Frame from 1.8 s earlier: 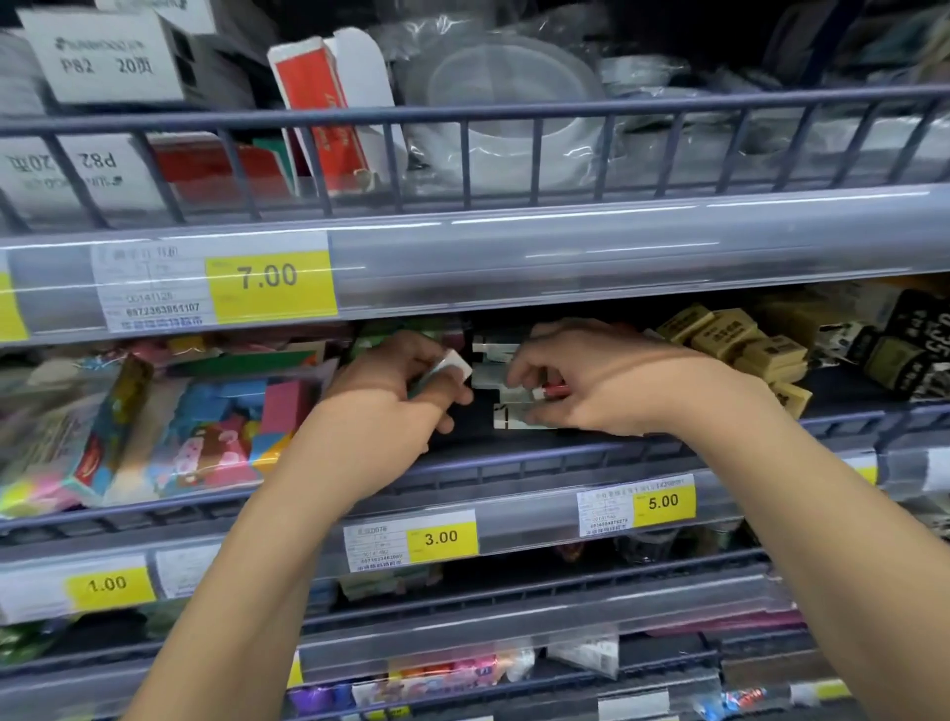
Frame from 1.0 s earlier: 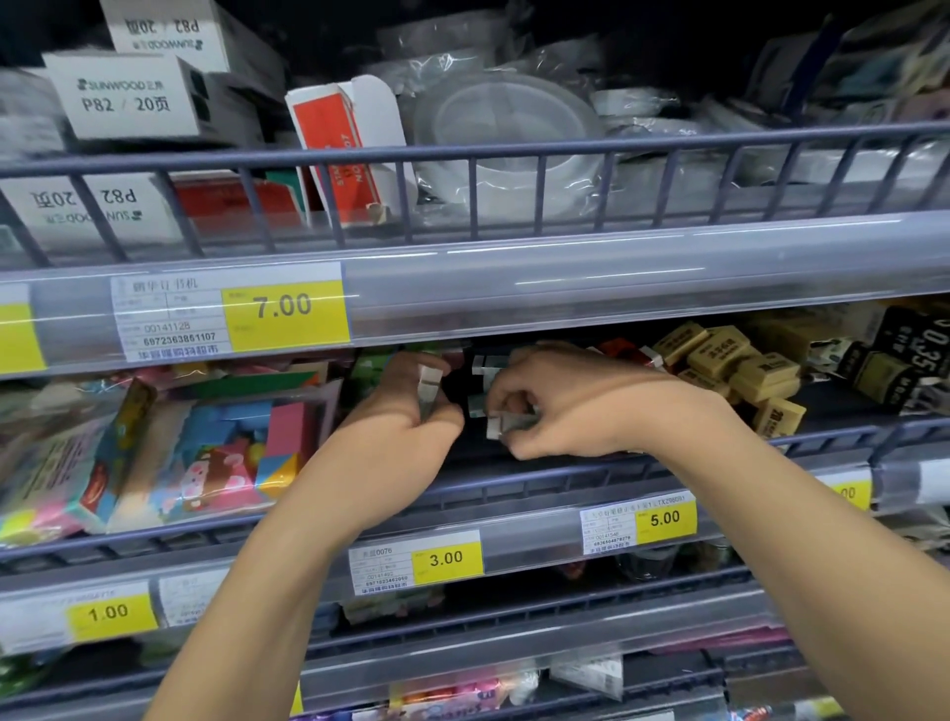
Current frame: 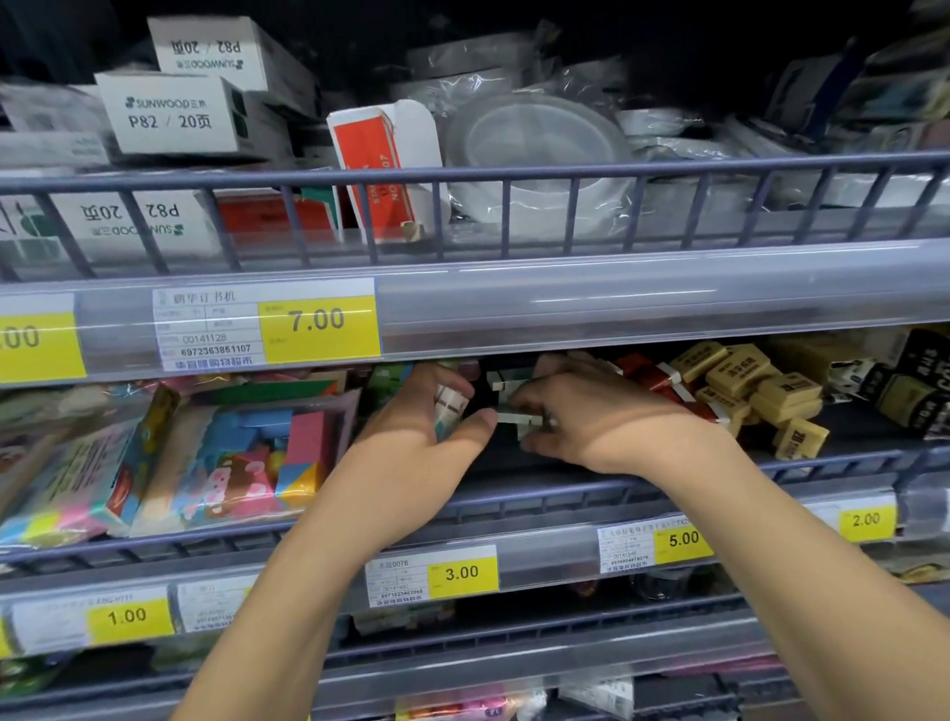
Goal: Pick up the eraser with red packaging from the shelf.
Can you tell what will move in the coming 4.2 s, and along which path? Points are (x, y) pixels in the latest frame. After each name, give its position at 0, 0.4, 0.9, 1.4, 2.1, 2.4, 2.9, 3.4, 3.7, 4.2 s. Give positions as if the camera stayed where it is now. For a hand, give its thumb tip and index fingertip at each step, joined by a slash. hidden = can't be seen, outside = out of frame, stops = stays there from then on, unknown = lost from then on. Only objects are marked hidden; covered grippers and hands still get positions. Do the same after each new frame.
white eraser with teal sleeve: (442, 409) (433, 404) (452, 408) (440, 408) (420, 397) (420, 394) (421, 400) (419, 401) (413, 400) (367, 454)
white eraser with teal sleeve: (451, 412) (439, 411) (444, 415) (449, 418) (431, 407) (428, 404) (428, 411) (426, 412) (419, 410) (368, 477)
white eraser with teal sleeve: (520, 419) (501, 410) (469, 423) (458, 415) (443, 401) (437, 399) (440, 404) (437, 406) (431, 404) (384, 463)
white eraser with teal sleeve: hidden hidden hidden (520, 395) (466, 385) (446, 395) (450, 409) (448, 411) (443, 408) (405, 473)
white eraser with teal sleeve: hidden (542, 436) (542, 436) (542, 436) (542, 436) (542, 436) (542, 436) (534, 442) (508, 402) (551, 444)
left hand: (490, 404)/(471, 398) (507, 431)/(459, 386) (492, 428)/(471, 413) (491, 408)/(472, 399) (500, 385)/(459, 378) (480, 392)/(468, 360) (477, 416)/(464, 384) (479, 414)/(455, 389) (474, 410)/(451, 385) (449, 454)/(424, 420)
right hand: (516, 436)/(503, 403) (513, 397)/(500, 395) (478, 424)/(465, 401) (525, 396)/(516, 378) (480, 423)/(474, 390) (441, 450)/(453, 406) (530, 437)/(520, 418) (517, 446)/(487, 426) (495, 413)/(505, 407) (557, 473)/(532, 445)

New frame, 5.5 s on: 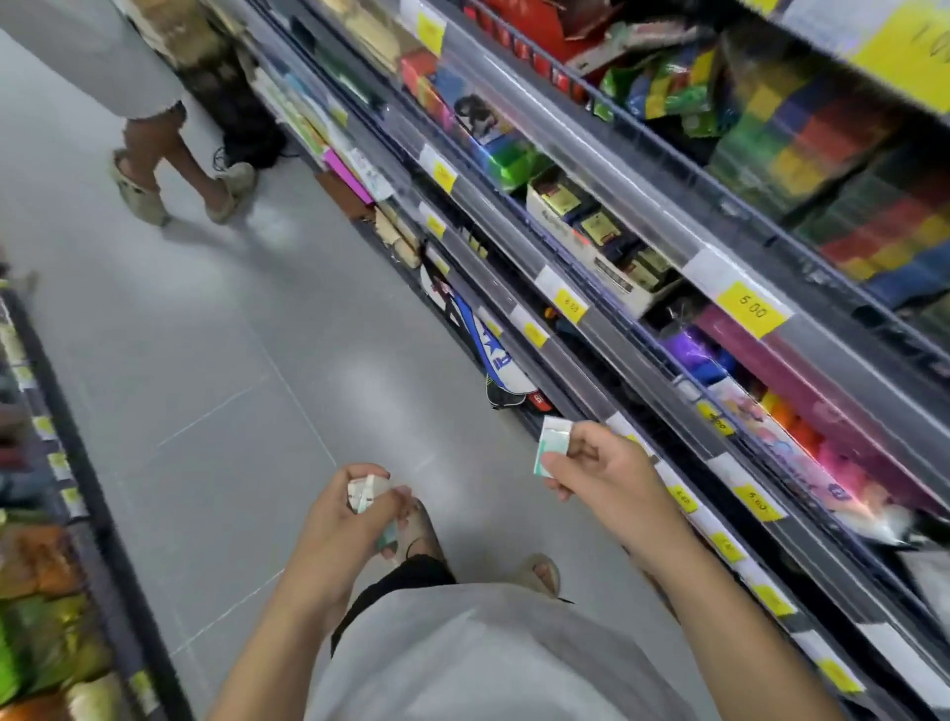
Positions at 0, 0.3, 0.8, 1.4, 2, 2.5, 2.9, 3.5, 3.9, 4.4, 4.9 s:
white eraser with teal sleeve: (361, 495) (237, 433) (159, 263) (186, 73) outside outside outside outside outside outside outside
white eraser with teal sleeve: (371, 501) (250, 437) (170, 268) (194, 76) outside outside outside outside outside outside outside
white eraser with teal sleeve: (382, 511) (269, 449) (193, 286) (214, 101) outside outside outside outside outside outside outside
white eraser with teal sleeve: (552, 446) (412, 382) (364, 287) (308, 39) outside outside outside outside hidden hidden hidden
left hand: (404, 493)/(392, 480) (281, 425)/(269, 417) (196, 255)/(193, 256) (223, 72)/(212, 68) outside outside outside outside outside outside outside
right hand: (547, 461)/(544, 457) (408, 394)/(405, 390) (361, 296)/(354, 291) (302, 43)/(300, 41) outside outside outside outside outside outside outside

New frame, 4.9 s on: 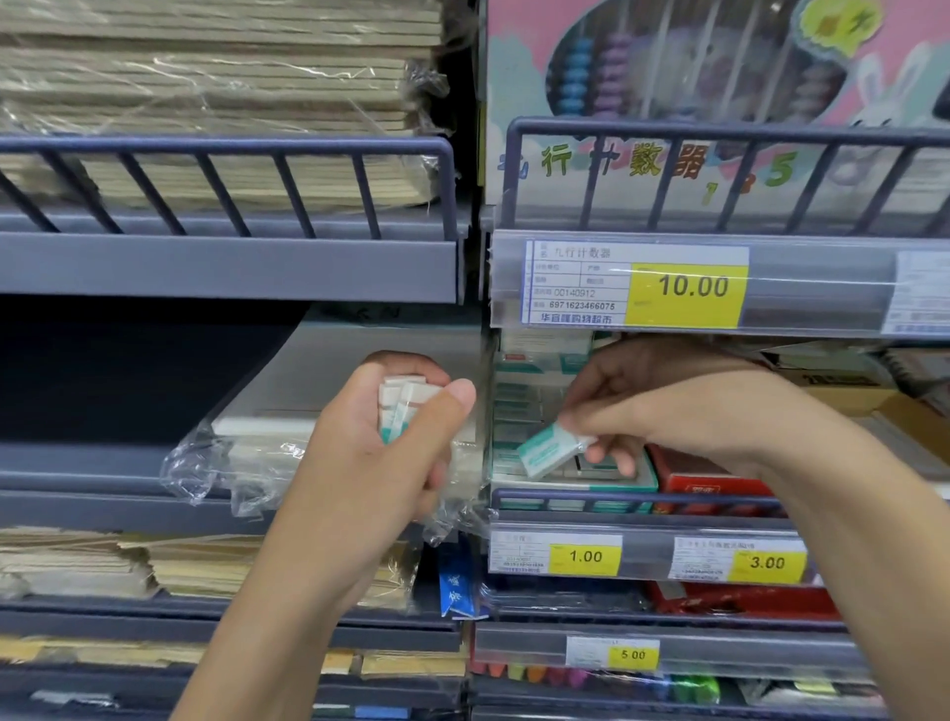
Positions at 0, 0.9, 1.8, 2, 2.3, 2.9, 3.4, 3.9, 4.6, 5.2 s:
white eraser with teal sleeve: (393, 407) (409, 409) hidden hidden hidden hidden hidden hidden (474, 439) (465, 452)
white eraser with teal sleeve: (392, 424) (408, 425) (466, 429) (443, 439) (438, 429) (444, 445) (448, 449) (459, 439) (532, 427) (565, 366)
white eraser with teal sleeve: (419, 410) (435, 431) (522, 469) (571, 392) (597, 409) (603, 460) (614, 475) stops
white eraser with teal sleeve: (554, 446) (528, 473) stops
left hand: (461, 393)/(450, 387) (462, 404)/(463, 383) (548, 405)/(530, 413) (504, 374)/(508, 419) (481, 387)/(492, 412) (474, 387)/(488, 412) (476, 396)/(496, 414) (476, 433)/(502, 403) (534, 415)/(530, 435) (483, 450)/(496, 421)
right hand: (560, 424)/(567, 424) (517, 465)/(550, 462) (526, 430)/(527, 422) (572, 371)/(544, 372) (578, 400)/(579, 386) (589, 470)/(583, 451) (600, 468)/(585, 462) (629, 449)/(584, 476) (573, 414)/(560, 397) (582, 379)/(578, 370)

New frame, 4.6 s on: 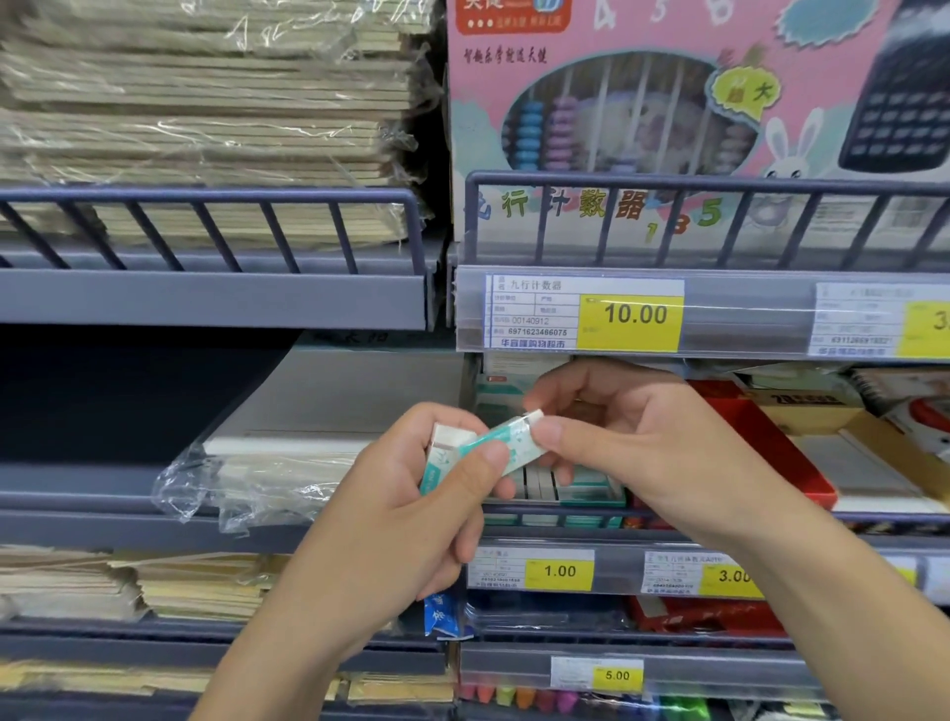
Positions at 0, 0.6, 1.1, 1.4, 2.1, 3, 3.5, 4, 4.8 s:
white eraser with teal sleeve: (442, 455) (435, 468) (440, 464) (452, 453) (478, 428) (572, 399) hidden hidden hidden
white eraser with teal sleeve: (503, 444) (540, 387) (500, 403) (501, 410) (501, 410) (501, 410) (501, 410) (501, 410) hidden
left hand: (496, 433)/(495, 451) (453, 466)/(464, 438) (464, 460)/(485, 455) (463, 467)/(487, 433) (476, 409)/(461, 414) (539, 507)/(534, 507) (503, 478)/(519, 447) (450, 679)/(474, 664) outside
right hand: (538, 432)/(526, 416) (554, 399)/(549, 390) (511, 402)/(505, 391) (514, 405)/(499, 409) (482, 470)/(475, 408) (561, 407)/(550, 402) (536, 390)/(529, 370) outside outside

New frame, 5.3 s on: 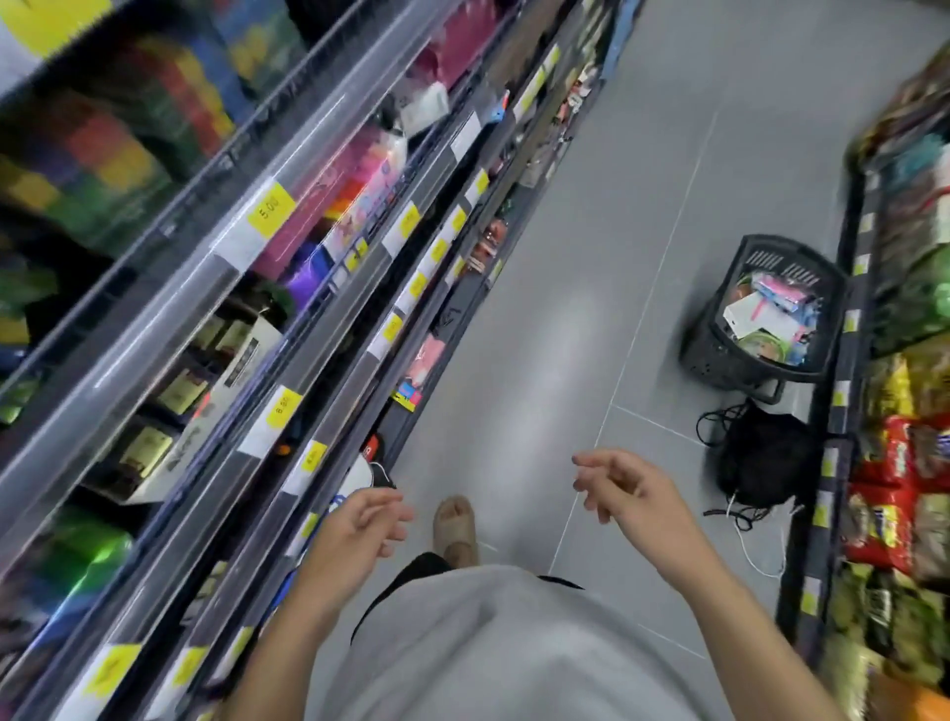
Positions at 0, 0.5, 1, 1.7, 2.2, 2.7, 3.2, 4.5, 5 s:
left hand: (392, 509)/(400, 501) (483, 301)/(492, 296) (501, 228)/(513, 217) outside outside outside outside outside outside
right hand: (587, 478)/(574, 465) (664, 364)/(652, 359) (631, 177)/(622, 171) outside outside outside outside outside outside

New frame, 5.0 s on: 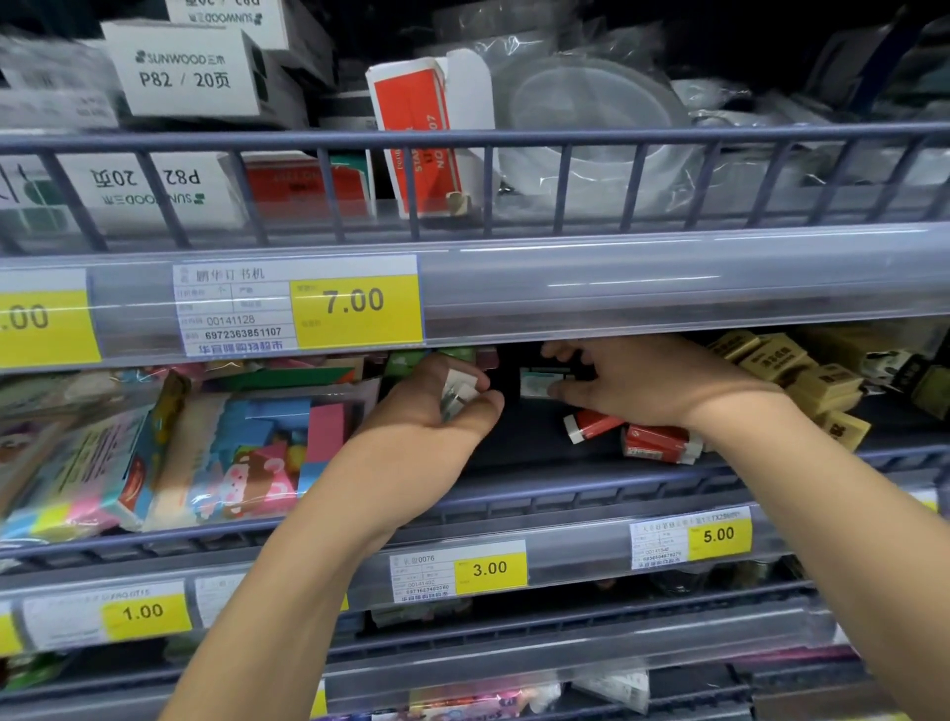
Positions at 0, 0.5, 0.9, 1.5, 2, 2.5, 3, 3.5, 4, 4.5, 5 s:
white eraser with teal sleeve: (545, 384) (543, 398) (533, 396) (482, 408) (462, 400) (463, 399) (460, 398) (467, 399) (459, 399) (455, 391) (462, 398)
white eraser with teal sleeve: hidden hidden hidden (540, 381) (543, 385) (479, 394) (469, 395) (476, 397) (464, 404) (459, 398) (466, 407)
white eraser with red sleeve: (595, 424) (595, 424) (595, 424) (595, 424) (595, 424) (595, 424) (595, 424) (531, 392) (483, 400) (465, 409) (473, 426)
left hand: (487, 391)/(491, 386) (468, 392)/(480, 382) (517, 383)/(469, 369) (500, 403)/(499, 387) (488, 395)/(482, 376) (543, 409)/(483, 370) (489, 405)/(481, 369) (518, 400)/(480, 375) (540, 442)/(533, 373) (534, 436)/(528, 362) (507, 431)/(485, 384)
right hand: (542, 388)/(542, 366) (550, 409)/(543, 386) (524, 401)/(506, 398) (502, 411)/(508, 379) (543, 391)/(519, 369) (481, 390)/(469, 388) (575, 385)/(563, 372) (514, 389)/(525, 397) (465, 412)/(482, 391) (465, 404)/(473, 396) (624, 371)/(608, 350)

